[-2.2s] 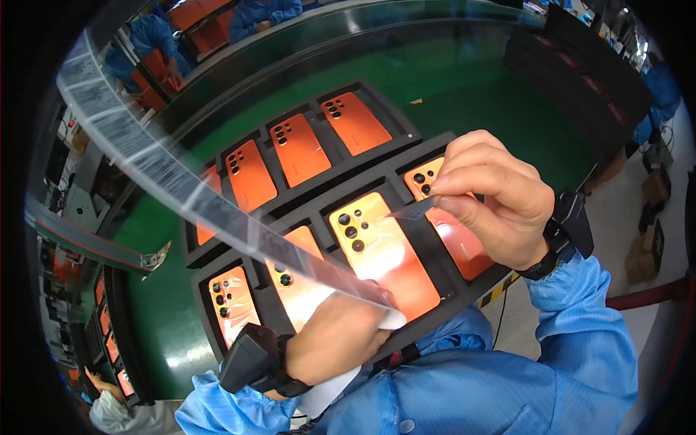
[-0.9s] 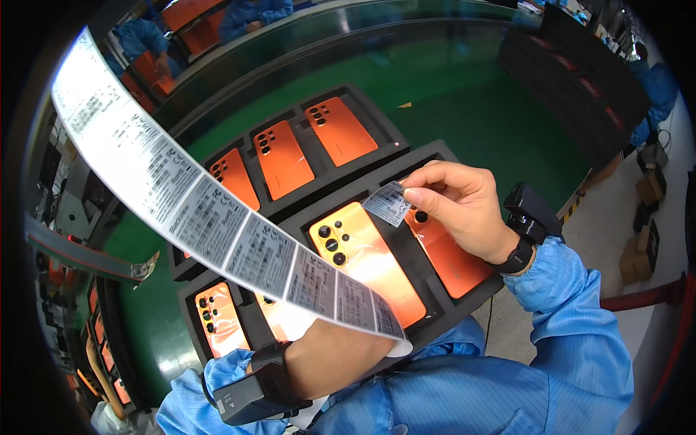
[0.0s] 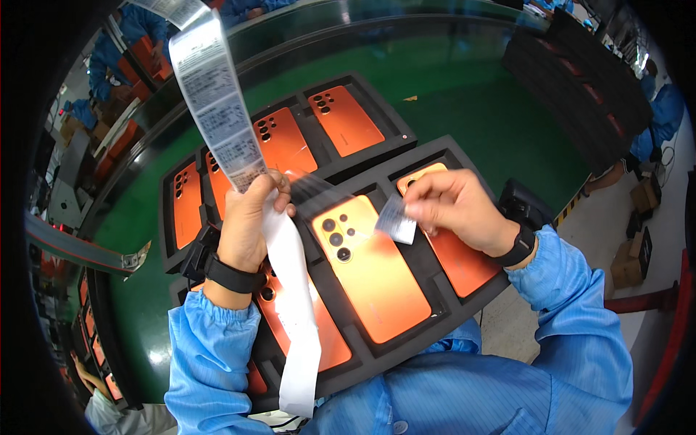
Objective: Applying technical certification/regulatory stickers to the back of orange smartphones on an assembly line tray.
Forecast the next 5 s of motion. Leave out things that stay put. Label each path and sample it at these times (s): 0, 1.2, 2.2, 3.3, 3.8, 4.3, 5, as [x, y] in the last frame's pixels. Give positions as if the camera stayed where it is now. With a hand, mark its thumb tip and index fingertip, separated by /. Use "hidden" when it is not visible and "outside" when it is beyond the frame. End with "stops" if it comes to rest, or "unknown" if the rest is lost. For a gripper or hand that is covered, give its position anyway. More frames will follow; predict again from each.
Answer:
long strip of printed labels: [241, 161] hidden [251, 159] [284, 109] [158, 145] [181, 111] [211, 138]
small printed certification sticker: [396, 220] [378, 285] [375, 282] [383, 287] stops
small printed certification sticker: hidden hidden hidden hidden [324, 251] [322, 257] [352, 278]
clear protective phone film: [324, 201] hidden [333, 197] [392, 286] stops
right hand: [412, 208]/[403, 208] [376, 276]/[381, 269] [381, 281]/[387, 263] [393, 193]/[383, 160] [352, 261]/[332, 237] [359, 268]/[343, 251] [389, 293]/[380, 283]

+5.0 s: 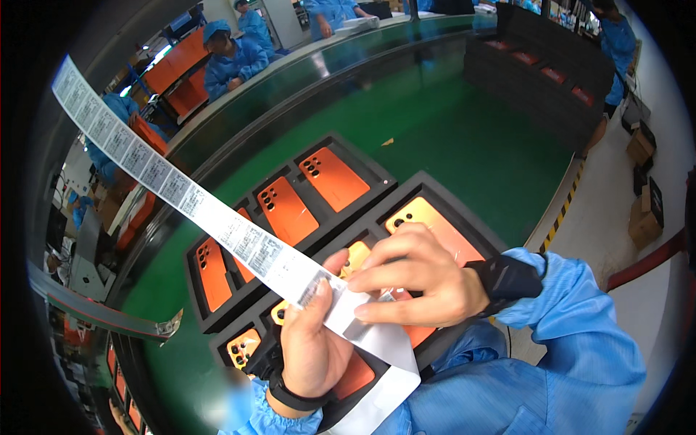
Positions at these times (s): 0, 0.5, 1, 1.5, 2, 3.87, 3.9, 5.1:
long strip of printed labels: [223, 223] [278, 209] [248, 220] [253, 237] [336, 171] [308, 182] [307, 182] [197, 153]
small printed certification sticker: [347, 309] [473, 196] [461, 207] [449, 220] [469, 211] [443, 262] stops
clear protective phone film: [434, 247] [434, 247] [434, 247] [434, 247] [435, 245] [395, 213] [394, 213] [435, 252]
left hand: [322, 283]/[342, 255] [450, 298]/[436, 282] [439, 314]/[438, 304] [440, 315]/[446, 306] [399, 240]/[404, 226] [358, 205]/[358, 211] [358, 205]/[358, 210] [364, 209]/[366, 212]
right hand: [381, 316]/[367, 308] [480, 206]/[483, 186] [463, 211]/[460, 201] [452, 217]/[449, 211] [471, 206]/[465, 205] [435, 263]/[441, 259] [435, 264]/[441, 259] [442, 232]/[423, 214]

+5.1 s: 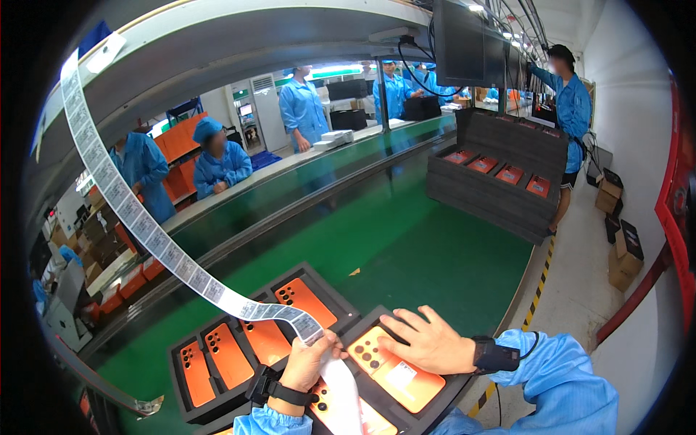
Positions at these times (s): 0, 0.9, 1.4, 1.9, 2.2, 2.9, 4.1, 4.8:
long strip of printed labels: [190, 272] [89, 349] [131, 324] [142, 323] [105, 367] [141, 329] [148, 434] [98, 367]
black foam tray of four orange phones: [256, 346] [256, 346] [268, 332] [227, 321] [263, 391] [309, 410] [311, 402] [311, 402]
right hand: [403, 351]/[384, 338] [307, 300]/[300, 274] [341, 291]/[352, 282] [319, 238]/[317, 217] [419, 298]/[400, 264] [439, 343]/[420, 319] outside unknown

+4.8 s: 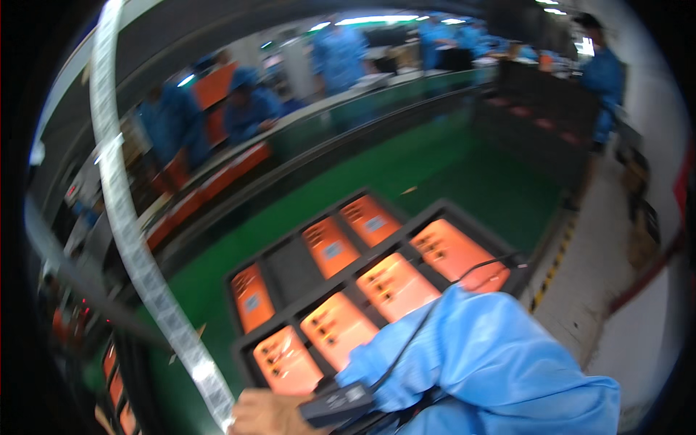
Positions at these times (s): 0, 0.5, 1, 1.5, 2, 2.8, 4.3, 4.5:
long strip of printed labels: [147, 277] [139, 234] [231, 241] [224, 316] [262, 304] [249, 254] [221, 285] [221, 284]
small printed certification sticker: hidden hidden [210, 407] [297, 327] [302, 330] [300, 398] [309, 389] [309, 389]
left hand: [240, 426]/[256, 419] [232, 421]/[243, 405] [302, 426]/[299, 405] [315, 429]/[314, 418] outside/[318, 429] [257, 307]/[255, 304] [256, 302]/[257, 305] [256, 301]/[258, 305]
right hand: outside/[243, 429] outside [268, 418]/[253, 393] [326, 315]/[305, 305] [337, 319]/[323, 304] [310, 386]/[313, 381] [312, 379]/[317, 375] [312, 379]/[317, 375]

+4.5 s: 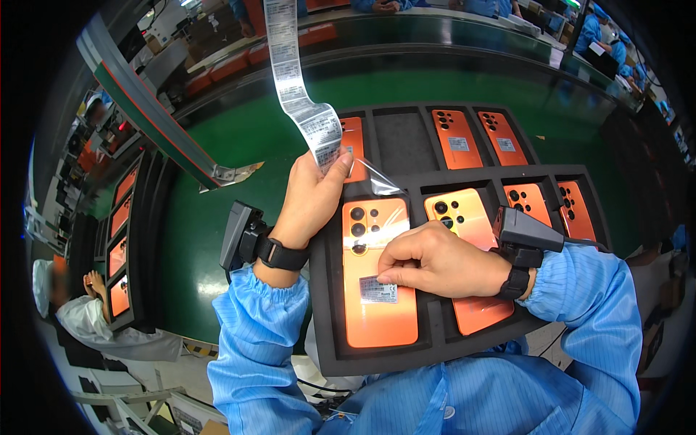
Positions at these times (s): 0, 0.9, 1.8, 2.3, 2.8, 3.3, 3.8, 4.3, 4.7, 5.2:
long strip of printed labels: [310, 120] [306, 119] [316, 160] [249, 139] [314, 128] [309, 122] [311, 122] [230, 78] [457, 80] [354, 70]
small printed certification sticker: hidden hidden hidden [298, 281] [348, 306] [352, 312] [350, 314] [509, 320] [572, 250] [564, 241]
clear protective phone film: [375, 185] [372, 181] [407, 261] stops
left hand: [348, 155]/[345, 161] [348, 153]/[345, 161] [305, 322]/[311, 305] [307, 325]/[331, 273] [353, 322]/[378, 271] [328, 259]/[377, 239] [323, 263]/[369, 236] [222, 341]/[321, 239] [455, 339]/[453, 312] [450, 334]/[451, 303]
right hand: [384, 277]/[389, 274] [384, 280]/[389, 272] [371, 258]/[358, 219] [370, 319]/[359, 300] [371, 303]/[357, 276] [392, 301]/[365, 298] [401, 330]/[375, 325] [534, 317]/[549, 315] [580, 263]/[600, 243] [570, 243]/[587, 223]

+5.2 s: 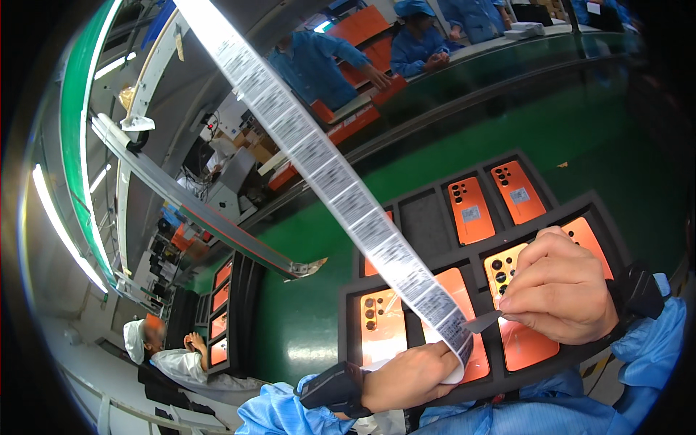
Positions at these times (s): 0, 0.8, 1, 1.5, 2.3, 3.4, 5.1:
long strip of printed labels: [348, 201] [358, 249] [349, 242] [337, 239] [410, 228] [396, 235] [362, 259]
small printed certification sticker: [483, 322] [491, 282] [491, 280] [506, 278] [452, 340] [449, 339] [435, 343]
clear protective phone film: [459, 321] [459, 321] [459, 321] [459, 321] [435, 299] [430, 289] [435, 335]
left hand: [449, 389]/[452, 364] [426, 380]/[433, 368] [425, 389]/[425, 383] [440, 395]/[443, 386] [423, 269]/[423, 267] [413, 261]/[414, 260] [370, 322]/[394, 298]
right hand: [505, 319]/[509, 302] [515, 277]/[512, 265] [514, 271]/[511, 260] [524, 271]/[526, 262] [462, 327]/[462, 320] [451, 330]/[457, 325] [435, 359]/[417, 330]

